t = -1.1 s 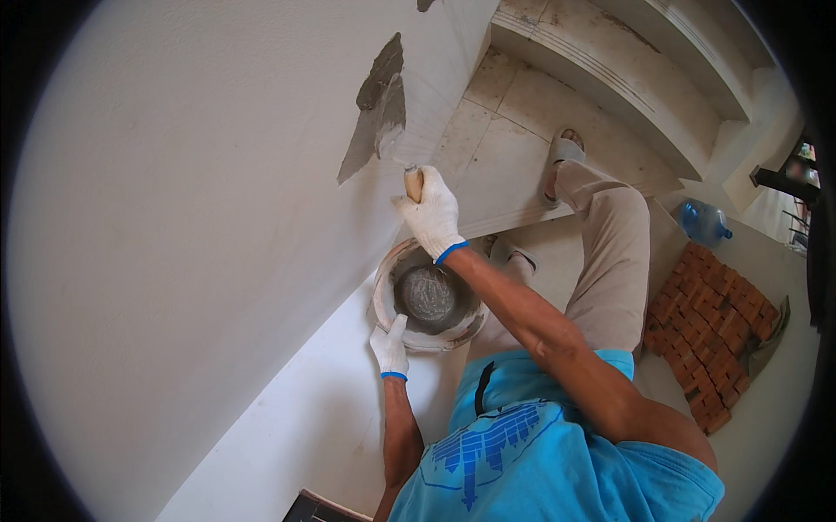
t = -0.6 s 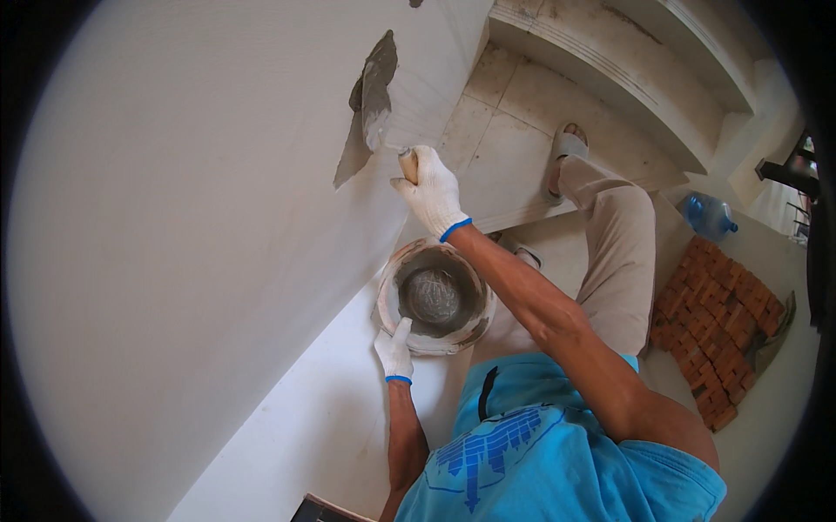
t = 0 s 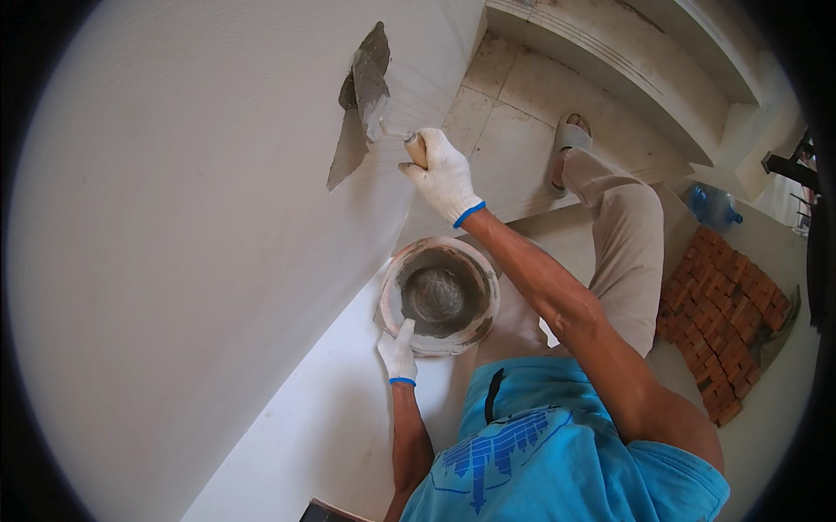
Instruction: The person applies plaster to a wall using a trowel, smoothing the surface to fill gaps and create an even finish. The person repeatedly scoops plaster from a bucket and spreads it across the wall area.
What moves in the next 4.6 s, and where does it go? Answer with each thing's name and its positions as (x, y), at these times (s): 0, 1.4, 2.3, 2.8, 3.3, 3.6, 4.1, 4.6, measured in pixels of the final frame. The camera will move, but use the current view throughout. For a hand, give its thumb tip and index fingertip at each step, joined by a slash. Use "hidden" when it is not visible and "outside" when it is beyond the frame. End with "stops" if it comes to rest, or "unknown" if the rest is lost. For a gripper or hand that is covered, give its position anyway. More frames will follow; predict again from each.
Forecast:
metal trowel with wooden handle: (379, 123) (390, 134) (364, 161) (394, 100) (363, 128) (389, 108) (375, 166) (363, 165)
right hand: (404, 167)/(418, 141) (401, 186)/(417, 159) (389, 202)/(402, 175) (398, 155)/(418, 130) (382, 181)/(396, 151) (397, 161)/(416, 133) (407, 197)/(415, 170) (399, 198)/(406, 171)

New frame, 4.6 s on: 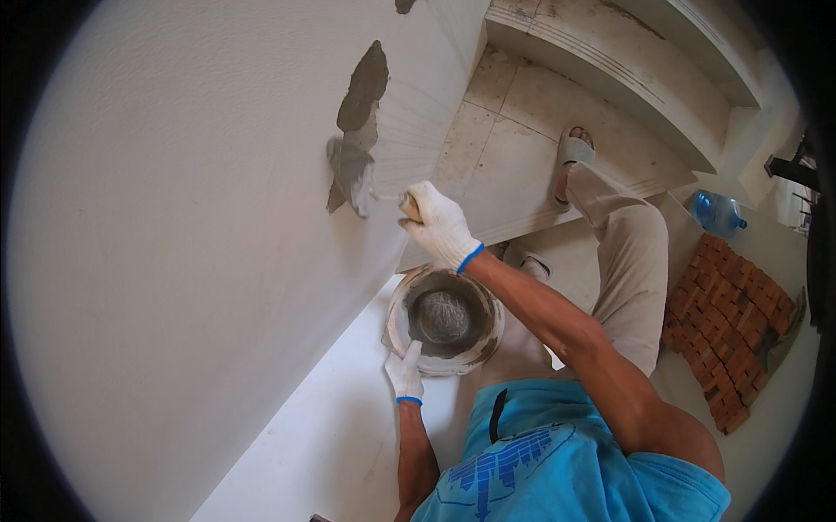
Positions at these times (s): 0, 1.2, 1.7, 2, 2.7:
metal trowel with wooden handle: (366, 191) (391, 167) (375, 194) (380, 150) (388, 147)
right hand: (402, 223)/(409, 196) (402, 215)/(417, 188) (400, 235)/(410, 206) (394, 204)/(407, 177) (400, 202)/(414, 176)

